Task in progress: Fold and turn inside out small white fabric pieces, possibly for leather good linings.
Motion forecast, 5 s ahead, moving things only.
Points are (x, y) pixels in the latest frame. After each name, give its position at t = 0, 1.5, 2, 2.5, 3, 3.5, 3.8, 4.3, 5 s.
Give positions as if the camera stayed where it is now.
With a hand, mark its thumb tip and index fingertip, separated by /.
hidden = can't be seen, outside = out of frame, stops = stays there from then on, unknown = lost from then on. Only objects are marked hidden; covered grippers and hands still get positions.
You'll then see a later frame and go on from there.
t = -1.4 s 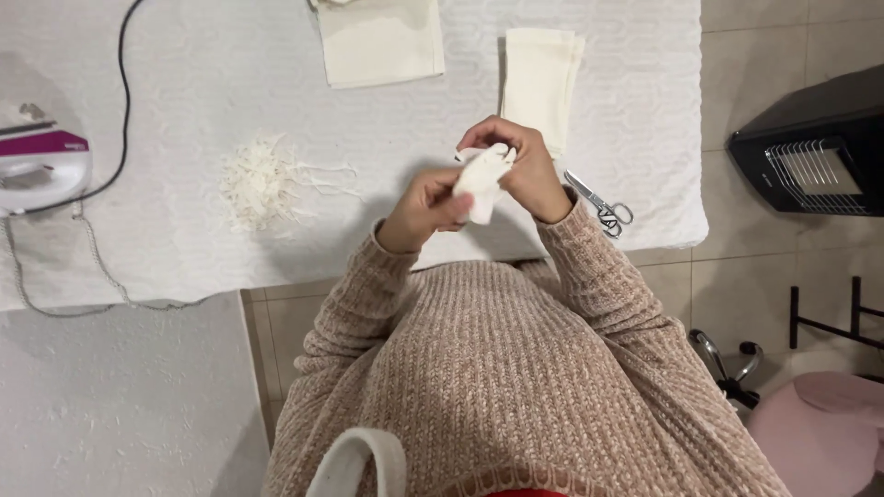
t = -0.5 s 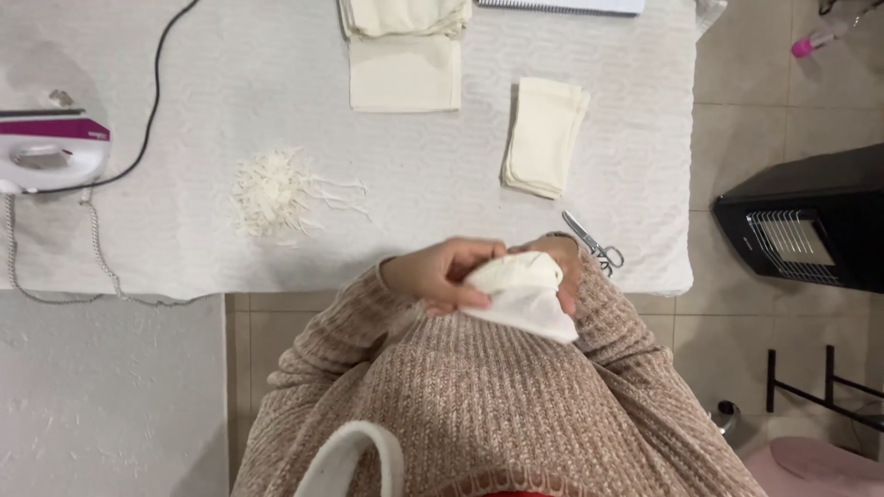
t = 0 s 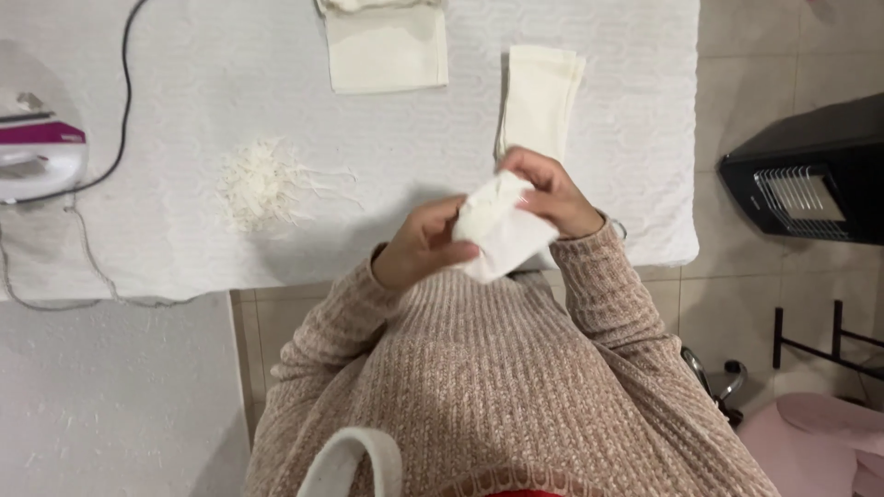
small white fabric pouch: (501, 226) (470, 181) (499, 168) (526, 167) (517, 172) (504, 179) (496, 182) (475, 196) (461, 195)
left hand: (483, 251)/(495, 222) (401, 155)/(418, 148) (483, 207)/(478, 165) (453, 188)/(461, 175) (468, 208)/(471, 160) (477, 207)/(450, 134) (448, 184)/(451, 166) (445, 188)/(424, 174) (421, 163)/(419, 154)
right hand: (516, 197)/(499, 179) (530, 159)/(520, 164) (531, 142)/(534, 137) (614, 149)/(624, 119) (585, 121)/(593, 122) (503, 144)/(506, 138) (554, 147)/(555, 143) (510, 184)/(510, 181) (463, 202)/(475, 166)

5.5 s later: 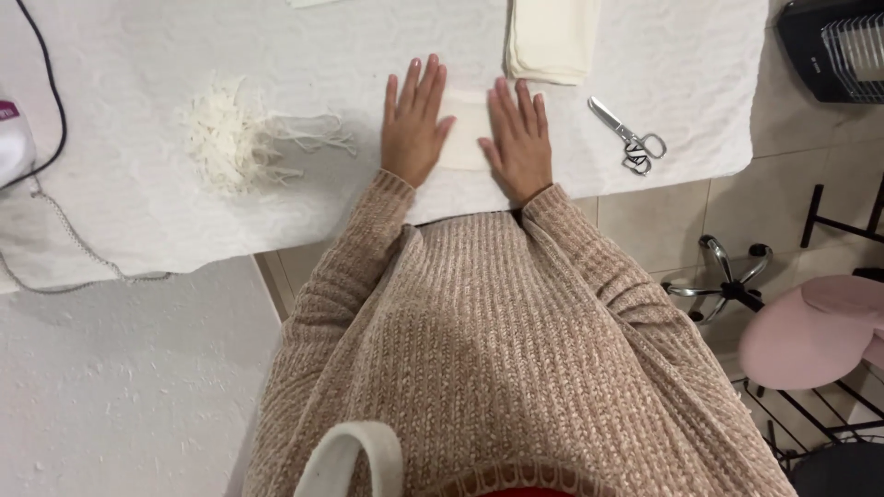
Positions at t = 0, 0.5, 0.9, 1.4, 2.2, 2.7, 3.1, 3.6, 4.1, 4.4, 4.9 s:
small white fabric pouch: (467, 130) (501, 106) (480, 122) (476, 125) outside outside stops
small white fabric pouch: outside outside outside outside outside outside outside outside (465, 35) (486, 46) (484, 89)
left hand: (454, 112)/(440, 66) (443, 93)/(444, 93) (405, 100)/(400, 87) (451, 122)/(424, 104) (550, 45)/outside outside outside outside (482, 46)/(448, 4) outside (444, 18)/(431, 39)
right hand: (477, 136)/(492, 88) (562, 113)/(563, 114) (496, 147)/(502, 130) (484, 124)/(498, 84) outside (616, 25)/outside (616, 38)/outside outside outside (456, 13)/(483, 23) (461, 45)/(496, 62)

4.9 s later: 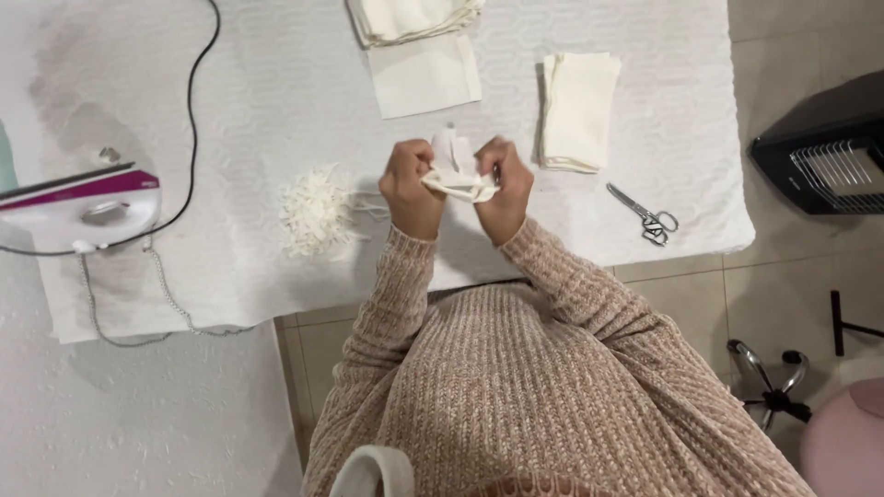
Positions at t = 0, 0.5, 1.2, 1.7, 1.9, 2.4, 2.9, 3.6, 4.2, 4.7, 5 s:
small white fabric pouch: (457, 170) (478, 201) (471, 203) (515, 201) (509, 218) (533, 218) (517, 229) (465, 252) (480, 234) (491, 250) (483, 238)
left hand: (442, 144)/(433, 157) (474, 184)/(467, 191) (427, 167)/(435, 174) (481, 196)/(487, 200) (501, 223)/(490, 220) (485, 165)/(499, 165) (484, 200)/(499, 185) (487, 223)/(475, 197) (487, 226)/(462, 204) (473, 224)/(459, 208) (477, 219)/(458, 201)
right hand: (455, 160)/(481, 171) (469, 160)/(498, 162) (456, 191)/(469, 166) (492, 131)/(515, 121) (479, 144)/(500, 138) (545, 202)/(519, 163) (540, 156)/(499, 149) (509, 155)/(471, 185) (503, 182)/(477, 176) (513, 199)/(492, 214) (520, 202)/(492, 187)

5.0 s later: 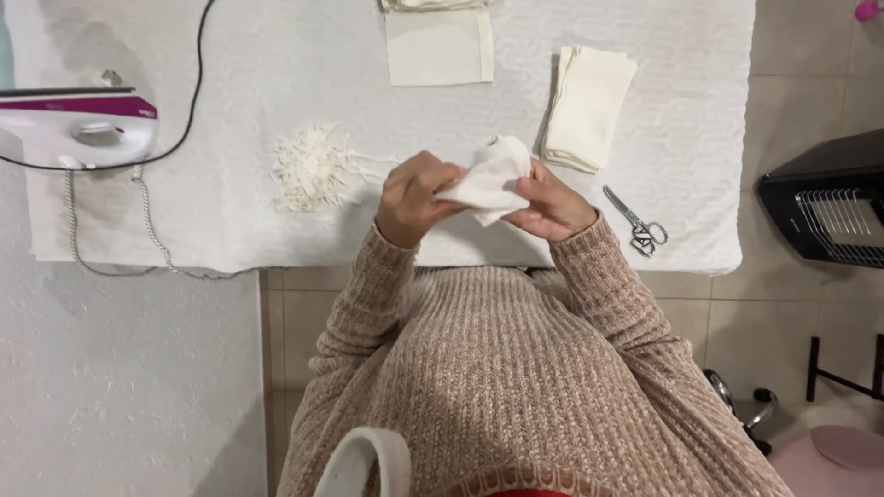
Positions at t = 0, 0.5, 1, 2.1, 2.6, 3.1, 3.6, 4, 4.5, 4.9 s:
small white fabric pouch: (490, 181) (506, 186) (509, 172) (481, 191) (483, 175) (490, 209) (481, 209) (480, 205) (497, 206) (498, 178)
left hand: (475, 189)/(459, 167) (481, 192)/(466, 176) (502, 199)/(493, 170) (462, 140)/(478, 152) (411, 130)/(422, 139) (445, 163)/(443, 169) (442, 189)/(438, 188) (498, 222)/(512, 196) (484, 193)/(472, 167) (503, 216)/(502, 203)
right hand: (521, 178)/(495, 160) (526, 167)/(507, 169) (522, 160)/(500, 150) (478, 205)/(493, 176) (565, 166)/(549, 163) (537, 194)/(533, 216) (525, 185)/(527, 181) (524, 189)/(528, 178) (561, 211)/(553, 212) (514, 182)/(504, 180)

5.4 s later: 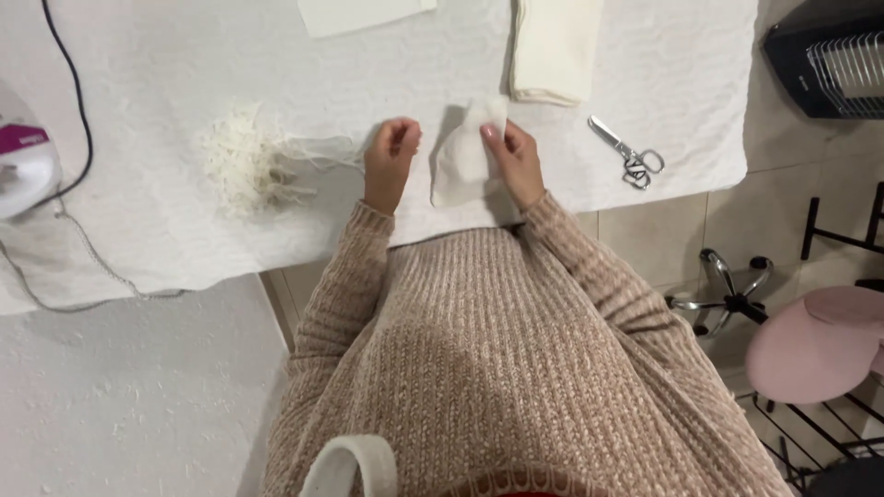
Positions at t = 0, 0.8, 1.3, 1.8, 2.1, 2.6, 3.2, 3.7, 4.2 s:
small white fabric pouch: (468, 155) (565, 40) (560, 38) (562, 41) (562, 41) (553, 47) (556, 78) (555, 169) (486, 197)
left hand: (417, 129)/(415, 128) (545, 8)/outside outside outside outside (534, 16)/outside (556, 57)/(550, 38) (539, 148)/(522, 160) (438, 186)/(435, 182)
right hand: (479, 127)/(476, 135) (612, 7)/outside (598, 8)/outside (507, 43)/outside (529, 32)/outside outside (561, 35)/(571, 28) (535, 148)/(548, 132) (540, 152)/(545, 154)

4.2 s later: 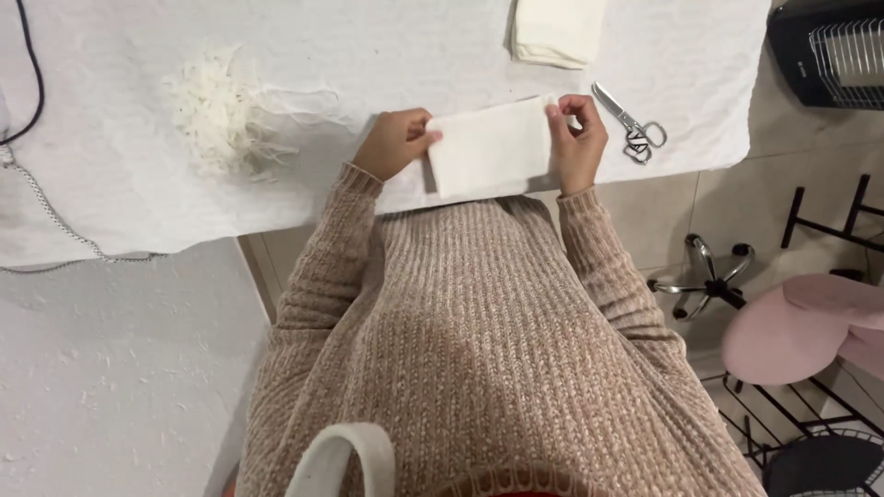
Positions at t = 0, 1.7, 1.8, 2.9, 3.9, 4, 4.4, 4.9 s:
small white fabric pouch: (558, 28) (546, 44) (546, 43) (459, 141) (477, 139) stops
small white fabric pouch: (490, 146) (478, 175) (478, 175) hidden hidden hidden hidden hidden
small white fabric pouch: hidden hidden hidden (548, 9) (548, 9) (548, 9) (548, 9) outside
left hand: (438, 133)/(435, 129) outside outside (403, 120)/(410, 130) (468, 148)/(476, 106) (470, 152)/(475, 105) outside outside
right hand: (551, 101)/(556, 103) outside outside (523, 108)/(523, 108) (474, 137)/(491, 87) (499, 137)/(518, 89) (523, 147)/(530, 108) outside

